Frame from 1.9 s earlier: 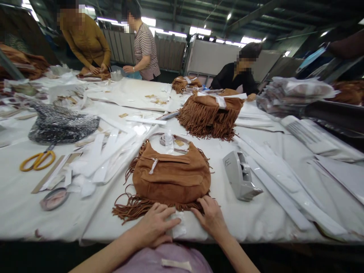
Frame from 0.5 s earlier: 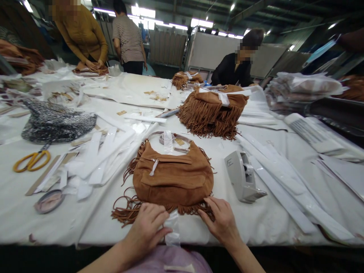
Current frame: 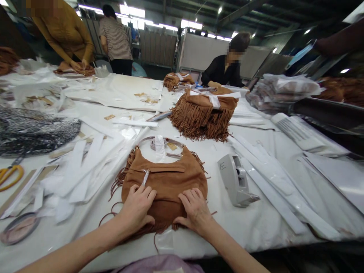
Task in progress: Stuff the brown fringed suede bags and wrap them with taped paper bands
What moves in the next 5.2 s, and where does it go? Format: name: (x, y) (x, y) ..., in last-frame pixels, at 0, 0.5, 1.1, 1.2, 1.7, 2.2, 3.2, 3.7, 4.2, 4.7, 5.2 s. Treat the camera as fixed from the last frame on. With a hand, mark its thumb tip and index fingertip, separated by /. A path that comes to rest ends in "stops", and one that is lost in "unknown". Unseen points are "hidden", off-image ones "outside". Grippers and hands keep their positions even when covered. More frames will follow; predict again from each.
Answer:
brown fringed suede bag: (165, 188) (165, 190) (164, 195) (165, 194) (163, 195) (165, 194) (166, 190) (168, 190) (163, 195) (162, 190) (159, 189)
left hand: (154, 218)/(155, 197) (152, 209)/(150, 211) (141, 215)/(150, 207) (141, 215)/(150, 207) (140, 214)/(150, 207) (142, 211)/(148, 205) (178, 207)/(177, 207) (152, 208)/(152, 210) (126, 221)/(132, 205) (129, 215)/(122, 183) (124, 214)/(116, 184)
right hand: (173, 221)/(178, 197) (177, 220)/(180, 209) (182, 213)/(178, 213) (183, 215)/(181, 211) (194, 219)/(192, 201) (200, 207)/(196, 199) (192, 207)/(194, 206) (183, 207)/(183, 206) (123, 203)/(131, 206) (129, 206)/(130, 204) (135, 207)/(127, 203)

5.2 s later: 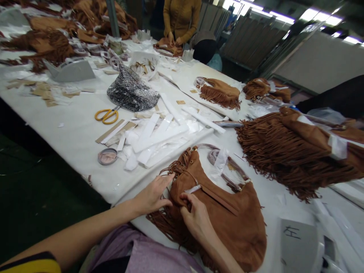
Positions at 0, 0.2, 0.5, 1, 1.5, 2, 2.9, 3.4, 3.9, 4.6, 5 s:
brown fringed suede bag: (219, 214) (220, 214) (217, 217) (213, 220) (212, 220) (209, 217) (211, 218) (208, 221) (207, 220) (210, 219) (209, 215)
left hand: (172, 206)/(178, 176) (173, 217)/(182, 183) (180, 220)/(189, 198) (184, 236)/(192, 222) (183, 219)/(178, 221) (181, 212)/(175, 208) (178, 204)/(174, 205) (186, 231)/(188, 223) (184, 209)/(175, 206) (181, 202)/(177, 199) (205, 253)/(220, 237)
right hand: (186, 209)/(179, 199) (184, 209)/(175, 199) (194, 228)/(190, 207) outside/(239, 260) (229, 263)/(233, 270) (231, 257)/(239, 266) (231, 251)/(236, 258) (227, 269)/(232, 256) (235, 251)/(238, 260) (226, 241)/(213, 228) (210, 239)/(207, 220)

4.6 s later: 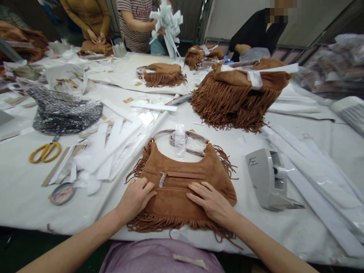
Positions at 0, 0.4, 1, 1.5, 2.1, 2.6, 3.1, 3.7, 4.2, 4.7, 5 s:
brown fringed suede bag: (183, 190) (182, 187) (182, 188) (182, 191) (179, 179) (182, 178) (180, 182) (180, 179) (179, 178) (179, 180) (179, 181)
translucent paper band: (180, 140) (180, 140) (180, 140) (180, 140) (180, 140) (180, 140) (180, 140) (180, 140) (180, 140) (180, 140) (174, 227)
left hand: (153, 191)/(150, 190) (186, 220)/(194, 200) (154, 201)/(166, 189) (155, 201)/(167, 187) (150, 181)/(161, 174) (172, 203)/(186, 193) (173, 202)/(184, 191) (180, 200)/(186, 189) (173, 210)/(184, 189) (170, 209)/(184, 189) (169, 209)/(183, 189)
right hand: (201, 200)/(188, 196) (189, 206)/(182, 192) (207, 200)/(196, 188) (207, 199)/(196, 187) (198, 188)/(190, 178) (199, 189)/(190, 179) (191, 210)/(191, 191) (204, 214)/(188, 200) (203, 211)/(188, 198) (180, 249)/(171, 235) (188, 242)/(181, 241)

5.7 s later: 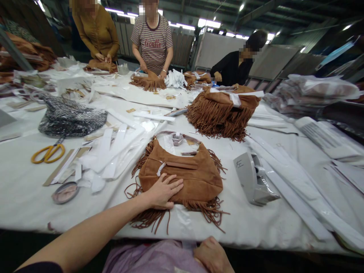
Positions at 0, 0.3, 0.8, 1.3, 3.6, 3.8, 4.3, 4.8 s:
translucent paper band: (183, 220) (186, 218) (177, 141) stops
long white folded strip: (296, 184) (296, 184) (296, 184) (296, 184) (289, 174) (254, 174) (196, 173) (184, 177)
left hand: (173, 204)/(184, 185) (174, 205)/(185, 185) (176, 205)/(186, 184) (174, 205)/(185, 184) (179, 206)/(186, 185) (179, 200)/(186, 184) (176, 188)/(178, 175) (178, 186)/(178, 187)
right hand: (196, 258)/(194, 259) (191, 159)/(191, 159) (176, 150)/(178, 152) (179, 147)/(179, 150) (294, 188)/(299, 189) unknown

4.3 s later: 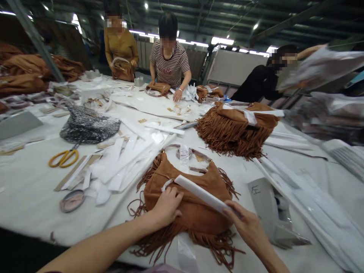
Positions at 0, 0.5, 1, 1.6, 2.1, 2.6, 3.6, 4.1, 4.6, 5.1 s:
long white folded strip: (204, 195) (189, 198) (191, 202) (189, 202) (190, 202) (190, 199) (157, 188) stops
left hand: (181, 211)/(183, 196) (183, 211)/(183, 211) (179, 214)/(175, 203) (180, 209)/(177, 202) (179, 206)/(175, 202) (178, 205)/(176, 201) (179, 195)/(174, 198) (168, 191)/(166, 192) (185, 209)/(191, 202) (184, 209)/(191, 201)
right hand: (226, 208)/(223, 206) (198, 199)/(195, 198) (198, 203)/(198, 208) (196, 204)/(196, 210) (197, 217)/(200, 204) (199, 212)/(198, 204) (200, 200)/(200, 202) (200, 198)/(203, 204) (200, 192)/(201, 197) (185, 162)/(188, 165)

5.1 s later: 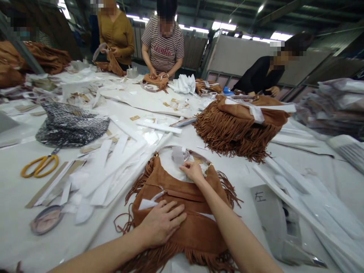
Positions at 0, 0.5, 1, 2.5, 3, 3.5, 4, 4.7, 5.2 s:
brown fringed suede bag: (183, 212) (182, 210) (180, 212) (185, 185) (184, 194) (182, 205) (181, 218) stops
translucent paper band: (181, 158) (188, 153) (197, 172) hidden hidden hidden (184, 216) (183, 218) (182, 219)
long white folded strip: (148, 204) (149, 203) (147, 205) hidden hidden hidden (181, 217) stops
left hand: (178, 225)/(187, 215) (178, 224)/(186, 214) (178, 226)/(186, 216) (201, 210)/(206, 201) unknown
right hand: (181, 166)/(184, 169) (186, 161)/(188, 164) (195, 181)/(192, 179) (180, 187)/(180, 177) unknown

